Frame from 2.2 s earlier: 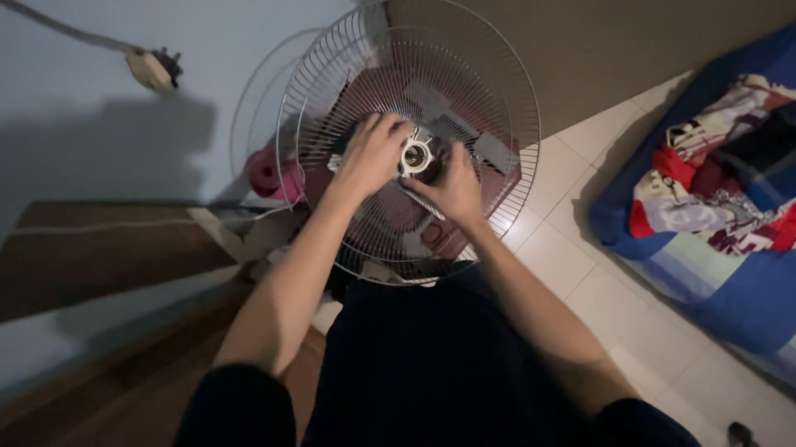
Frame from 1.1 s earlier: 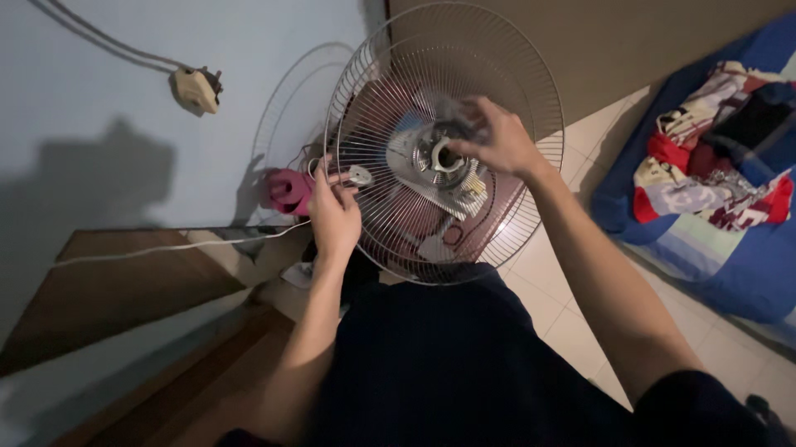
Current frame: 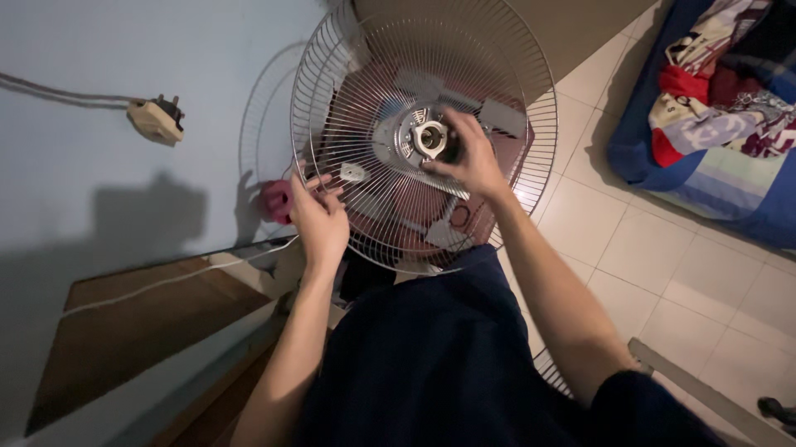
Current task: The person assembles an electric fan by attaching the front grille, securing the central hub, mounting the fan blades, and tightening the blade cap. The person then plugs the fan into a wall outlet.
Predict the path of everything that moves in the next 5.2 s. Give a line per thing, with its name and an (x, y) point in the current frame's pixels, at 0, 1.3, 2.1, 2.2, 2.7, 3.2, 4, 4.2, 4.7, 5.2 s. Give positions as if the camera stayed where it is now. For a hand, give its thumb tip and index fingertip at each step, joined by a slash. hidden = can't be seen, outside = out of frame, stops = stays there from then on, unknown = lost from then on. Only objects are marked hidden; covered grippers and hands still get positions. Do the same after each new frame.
right hand: (425, 170)/(441, 110) (433, 165)/(454, 126) (431, 161)/(443, 151) (430, 166)/(444, 163) (419, 164)/(439, 150) (415, 161)/(440, 139) (411, 169)/(430, 127) (430, 168)/(429, 123) (421, 170)/(435, 129) (423, 172)/(436, 116)

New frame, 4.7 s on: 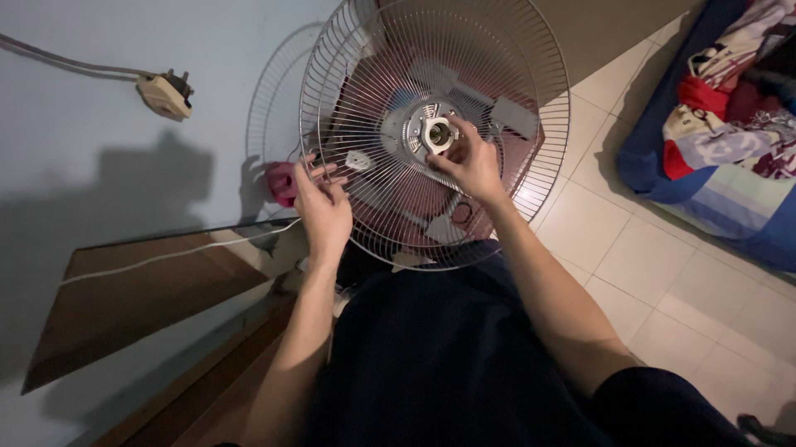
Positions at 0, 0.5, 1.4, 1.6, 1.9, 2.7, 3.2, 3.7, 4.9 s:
round wire fan grille: (434, 129) (435, 131) (437, 129) (439, 131) (438, 129) (444, 114) (447, 111) (448, 114) (474, 122)
white plastic lock nut: (438, 134) (440, 136) (440, 138) (444, 139) (442, 137) (448, 122) (451, 120) (453, 124) (478, 135)
left hand: (332, 186)/(316, 153) (331, 187)/(315, 153) (332, 183)/(318, 156) (333, 183)/(320, 158) (333, 184)/(318, 157) (435, 143)/(445, 101) (436, 140)/(455, 99) (432, 141)/(460, 116) (491, 144)/(458, 146)
right hand: (432, 160)/(451, 118) (433, 162)/(453, 106) (429, 164)/(451, 142) (437, 167)/(474, 114) (433, 150)/(449, 126) (553, 161)/(557, 160) (555, 162)/(549, 166) (557, 159)/(544, 167) (549, 114)/(555, 91)

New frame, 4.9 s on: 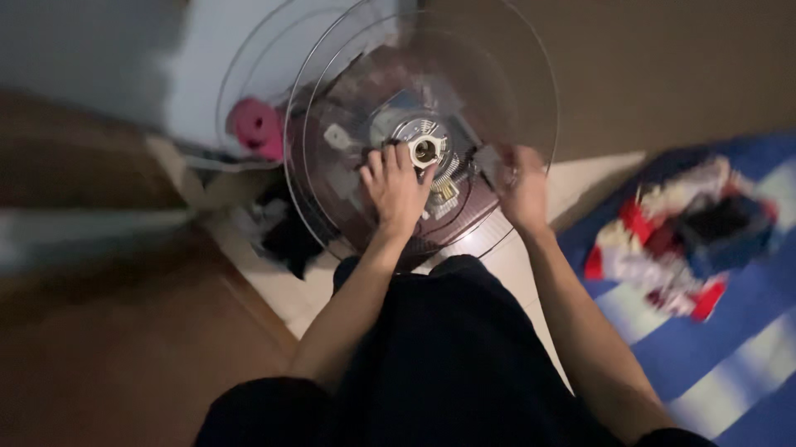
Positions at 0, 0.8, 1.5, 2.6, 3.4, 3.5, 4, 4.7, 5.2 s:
white plastic lock nut: (424, 150) (422, 142) (431, 141) (456, 169) stops
left hand: (435, 166)/(404, 151) (425, 163)/(405, 133) (414, 164)/(414, 126) (451, 201)/(447, 196) outside outside outside outside outside
right hand: (495, 165)/(509, 147) (433, 160)/(426, 122) (438, 161)/(442, 125) (541, 207)/(544, 190) outside outside outside outside outside

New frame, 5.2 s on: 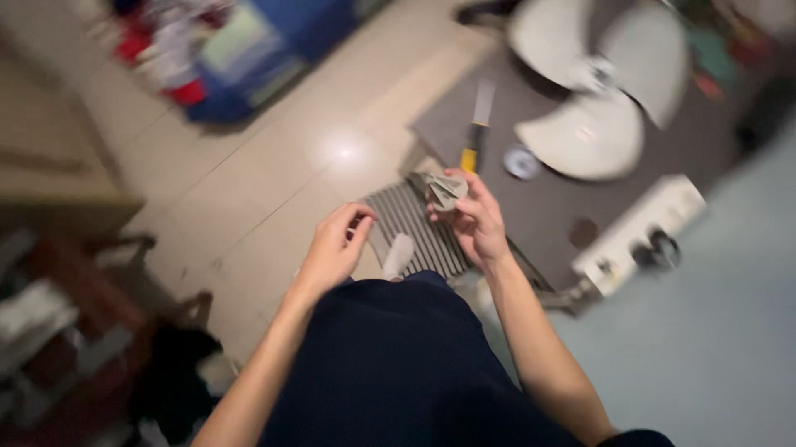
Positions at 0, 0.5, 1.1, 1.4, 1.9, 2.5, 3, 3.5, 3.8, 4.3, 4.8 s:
gray ribbed conical blade hub: (445, 192) (129, 346) outside outside outside outside outside outside outside outside outside
left hand: (370, 219)/(372, 215) (98, 389)/(51, 380) outside outside outside outside outside outside outside outside outside
right hand: (459, 201)/(448, 173) (172, 293)/(151, 326) outside outside outside outside outside outside outside outside outside

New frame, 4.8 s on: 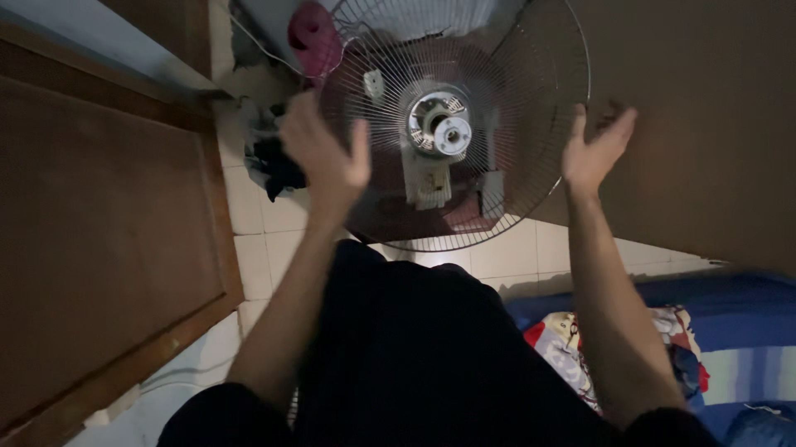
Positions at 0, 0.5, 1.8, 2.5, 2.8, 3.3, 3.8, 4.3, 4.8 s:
round wire fan grille: (448, 118) (450, 107) (440, 108) (438, 109) (439, 112) (437, 108) stops
gray ribbed conical blade hub: (451, 135) (461, 131) (452, 120) (454, 135) (446, 118) (428, 88) (428, 93) (443, 109) (443, 119)
left hand: (362, 123)/(311, 92) (330, 79)/(333, 54) (325, 78)/(334, 44) (324, 68)/(340, 52) (324, 69)/(341, 52) (324, 66)/(341, 48) (323, 66)/(339, 47) (324, 67)/(342, 51) (324, 47)/(343, 41)
right hand: (575, 107)/(604, 99) (439, 143)/(467, 113) (454, 150)/(482, 123) (449, 166)/(476, 150) (439, 152)/(475, 135) (420, 128)/(459, 99) (425, 131)/(451, 123) (452, 121)/(452, 156) (483, 126)/(443, 150)

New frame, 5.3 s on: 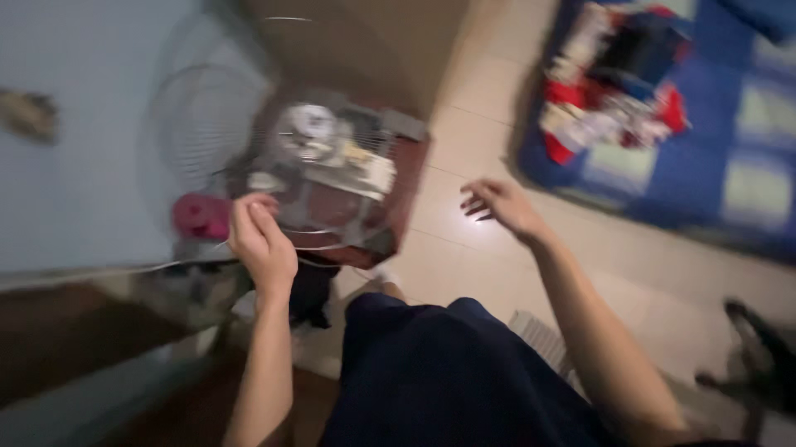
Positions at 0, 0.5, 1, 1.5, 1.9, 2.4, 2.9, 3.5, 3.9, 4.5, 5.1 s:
white three-blade fan propeller: hidden outside outside outside outside outside (760, 323) (493, 245) (401, 174) (393, 153) (393, 160)
left hand: (258, 202)/(267, 204) (606, 312)/(599, 303) (767, 439)/(754, 431) outside outside outside (702, 344)/(706, 351) (368, 378)/(385, 378) (348, 354)/(364, 336) (385, 277)/(398, 276) (392, 275)/(399, 267)
right hand: (475, 186)/(466, 193) (609, 389)/(592, 385) outside outside outside outside outside (593, 260)/(591, 252) (551, 142)/(548, 143) (457, 82)/(451, 76) (449, 86)/(444, 82)

